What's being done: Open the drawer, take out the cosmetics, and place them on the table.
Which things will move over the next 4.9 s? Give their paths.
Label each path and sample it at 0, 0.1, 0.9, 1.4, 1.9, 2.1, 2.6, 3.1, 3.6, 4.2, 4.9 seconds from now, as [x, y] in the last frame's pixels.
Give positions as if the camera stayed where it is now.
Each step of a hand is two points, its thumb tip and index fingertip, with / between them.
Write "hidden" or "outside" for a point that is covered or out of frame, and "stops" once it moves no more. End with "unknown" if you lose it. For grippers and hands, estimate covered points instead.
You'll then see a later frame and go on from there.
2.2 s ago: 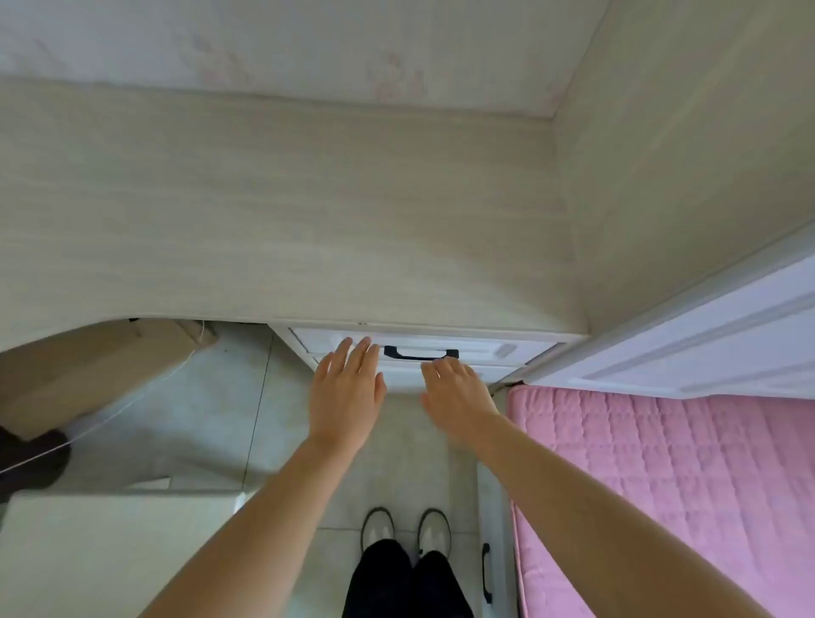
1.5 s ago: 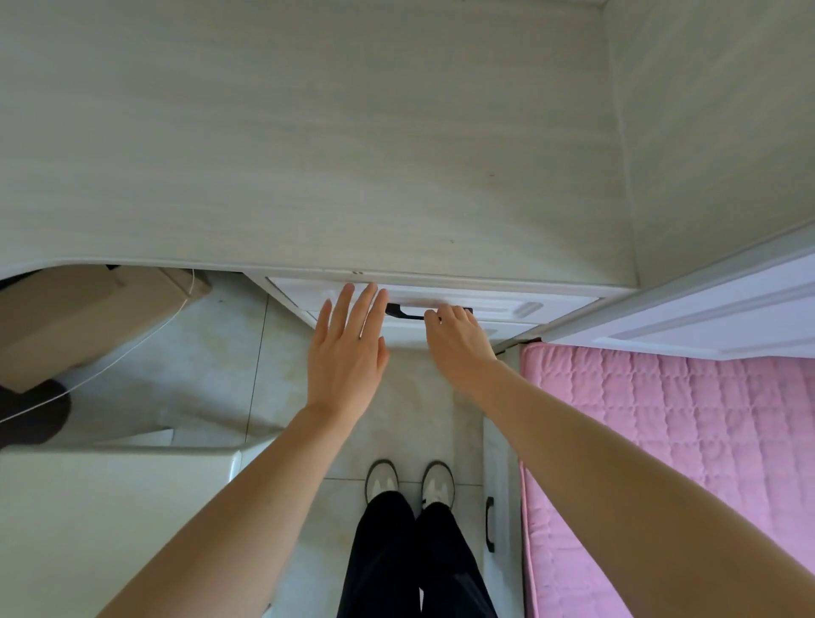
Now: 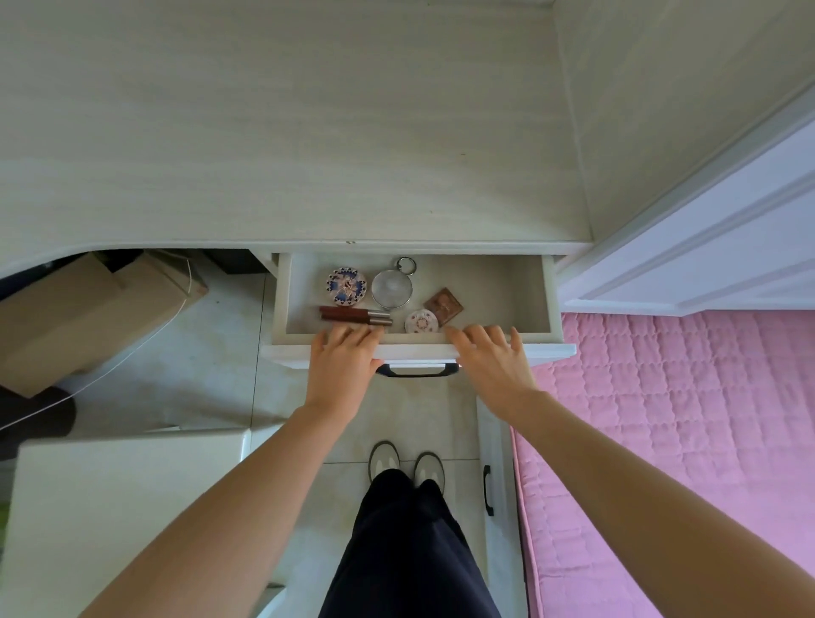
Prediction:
white drawer with black handle: [418, 312] [418, 320] [419, 357] [428, 373] stops
blue and pink ornate round compact: [345, 285] [345, 285] [345, 285] [345, 285] [345, 285] [342, 359] [340, 357] [338, 360] [332, 344] [267, 229] [288, 113]
silver round compact with ring: [392, 288] [392, 288] [392, 288] [392, 288] [392, 288] [384, 363] [382, 361] [378, 367] [383, 343] [363, 225] [346, 107]
left hand: [374, 363]/[375, 332] [374, 379]/[375, 347] [374, 488]/[377, 450] [378, 443]/[368, 459] [348, 376]/[343, 358] [352, 378]/[342, 352] [358, 382]/[340, 354] [347, 371]/[337, 355] [343, 348]/[339, 339] [270, 236]/[263, 231] [277, 119]/[270, 111]
right hand: [477, 366]/[454, 326] [478, 381]/[455, 340] [484, 490]/[458, 443] [456, 449]/[457, 432] [404, 388]/[415, 372] [391, 377]/[415, 357] [382, 385]/[406, 359] [381, 390]/[398, 359] [401, 349]/[417, 331] [384, 230]/[398, 205] [356, 105]/[362, 83]

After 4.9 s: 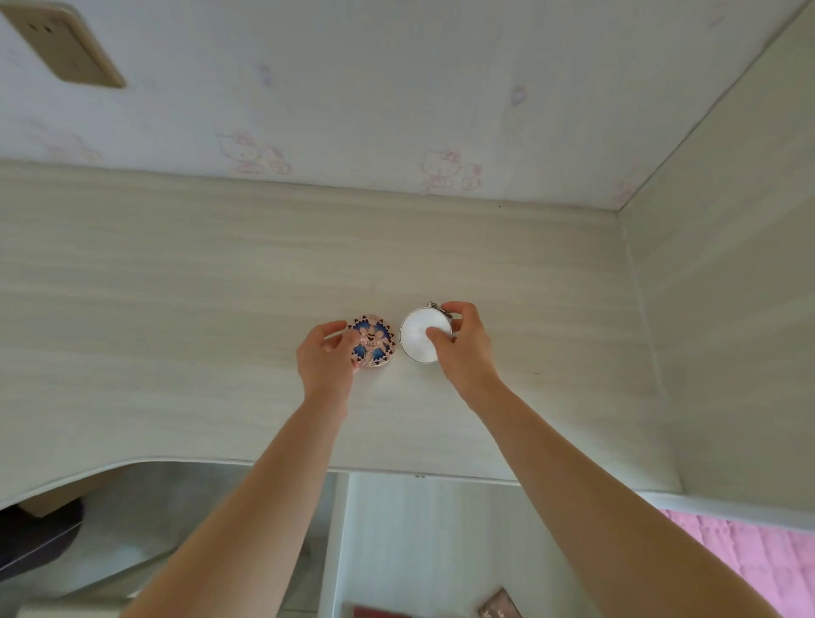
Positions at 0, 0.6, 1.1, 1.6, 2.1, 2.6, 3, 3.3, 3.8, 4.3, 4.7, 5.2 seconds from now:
blue and pink ornate round compact: [369, 340] [365, 346] [372, 351] [371, 313] [373, 305] stops
silver round compact with ring: [427, 334] [427, 350] [421, 355] [427, 316] stops
brown square eyeshadow palette: [499, 607] [499, 607] [499, 607] [499, 607] [499, 607] [499, 607] [499, 607] [499, 607] [505, 609] outside [515, 609] [530, 594]
left hand: [354, 333]/[348, 323] [370, 344]/[347, 334] [382, 371]/[372, 336] [378, 329]/[372, 301] [380, 326]/[371, 290] [388, 439]/[393, 404] [435, 597]/[441, 572] outside/[463, 610] outside/[473, 614] outside outside outside/[444, 593]
right hand: [435, 329]/[442, 305] [435, 345]/[438, 321] [415, 375]/[421, 338] [423, 333]/[421, 302] [419, 333]/[423, 294] [451, 443]/[458, 397] [504, 593]/[508, 545] [512, 610]/[520, 588] outside/[520, 597] outside/[510, 615] outside/[525, 608] [538, 608]/[538, 598]

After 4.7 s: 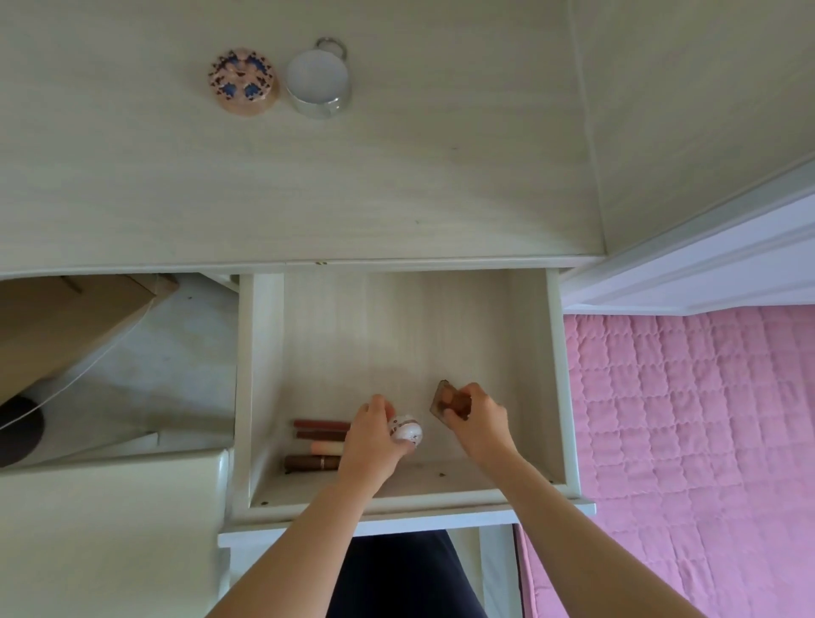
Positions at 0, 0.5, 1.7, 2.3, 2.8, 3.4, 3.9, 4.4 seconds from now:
small white floral round case: [405, 433] [375, 396] [257, 171] [252, 176] [258, 163] [263, 135] [252, 124] [252, 124]
brown square eyeshadow palette: [450, 403] [451, 370] [322, 181] [317, 186] [317, 171] [314, 141] [317, 135] [317, 135]
left hand: [417, 442]/[394, 414] [379, 388]/[361, 374] [269, 156]/[246, 132] [255, 161]/[239, 127] [258, 169]/[253, 124] [270, 143]/[250, 79] [282, 254]/[276, 201] [325, 404]/[332, 382]
right hand: [449, 408]/[458, 398] [456, 375]/[456, 368] [313, 156]/[322, 142] [307, 166]/[324, 142] [319, 189]/[311, 145] [317, 157]/[306, 119] [351, 255]/[342, 209] [376, 405]/[366, 371]

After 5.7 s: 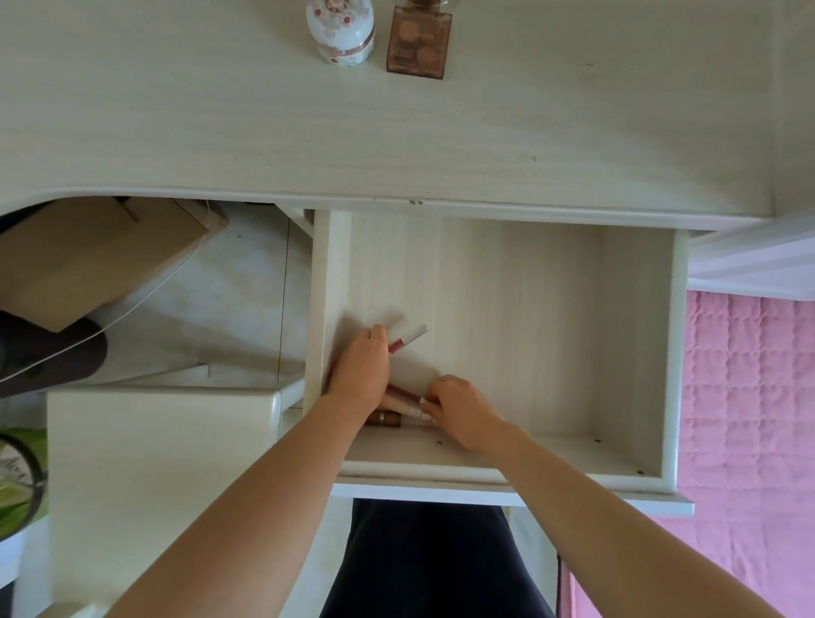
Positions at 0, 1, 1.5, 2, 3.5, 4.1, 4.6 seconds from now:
red lip gloss and brown lipstick tube: [392, 347] [394, 413] [396, 413] [402, 401] [483, 88] outside [506, 14]
peach tube and leopard-print makeup pen: [407, 401] [428, 392] [427, 393] [465, 374] [590, 87] [560, 9] [552, 6]
left hand: [380, 348]/[383, 343] [377, 407]/[377, 412] [384, 409]/[380, 409] [396, 409]/[392, 413] [500, 69]/[510, 69] outside/[523, 2] outside/[513, 9]
right hand: [423, 398]/[427, 401] [443, 398]/[452, 389] [440, 399]/[445, 376] [486, 390]/[459, 341] [597, 89]/[577, 110] [561, 12]/[550, 31] outside/[553, 27]

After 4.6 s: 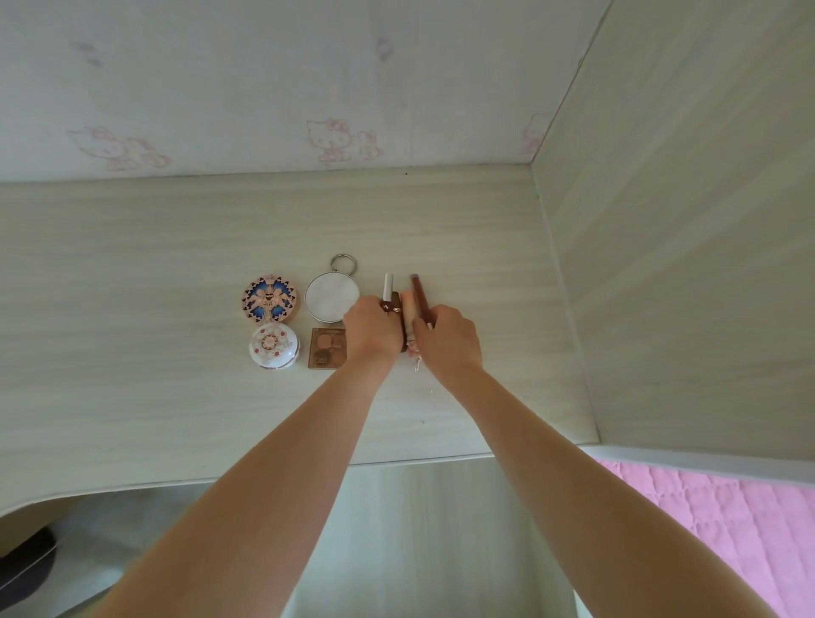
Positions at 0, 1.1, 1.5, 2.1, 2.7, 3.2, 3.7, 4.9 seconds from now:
white drawer with black handle: [433, 548] [433, 548] [433, 548] [433, 548] [433, 548] [416, 562] [420, 565] [413, 497]
left hand: [388, 309]/[393, 320] [374, 335]/[385, 331] [381, 365]/[387, 330] [404, 615]/[405, 556] outside outside outside [372, 567]/[381, 528]
right hand: [419, 315]/[422, 329] [434, 338]/[427, 332] [450, 372]/[443, 344] [488, 588]/[474, 545] outside outside outside [492, 548]/[461, 510]

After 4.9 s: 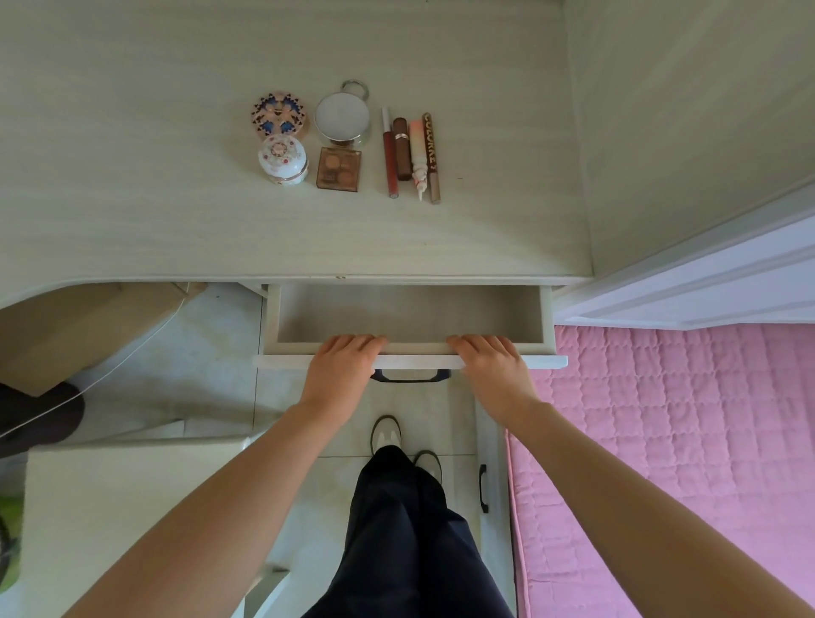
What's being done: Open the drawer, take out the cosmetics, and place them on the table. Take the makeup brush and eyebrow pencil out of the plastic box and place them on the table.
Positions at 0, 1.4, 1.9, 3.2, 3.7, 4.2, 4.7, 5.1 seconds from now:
white drawer with black handle: [410, 329] [408, 324] [409, 314] [410, 296] stops
left hand: [369, 374]/[379, 344] [319, 335]/[336, 358] [320, 310]/[337, 335] [323, 288]/[342, 293] [402, 361]/[412, 357] [484, 486]/[491, 457] outside outside
right hand: [479, 369]/[453, 337] [517, 339]/[475, 356] [513, 311]/[469, 335] [495, 289]/[473, 304] [496, 378]/[489, 362] [524, 540]/[537, 497] outside outside

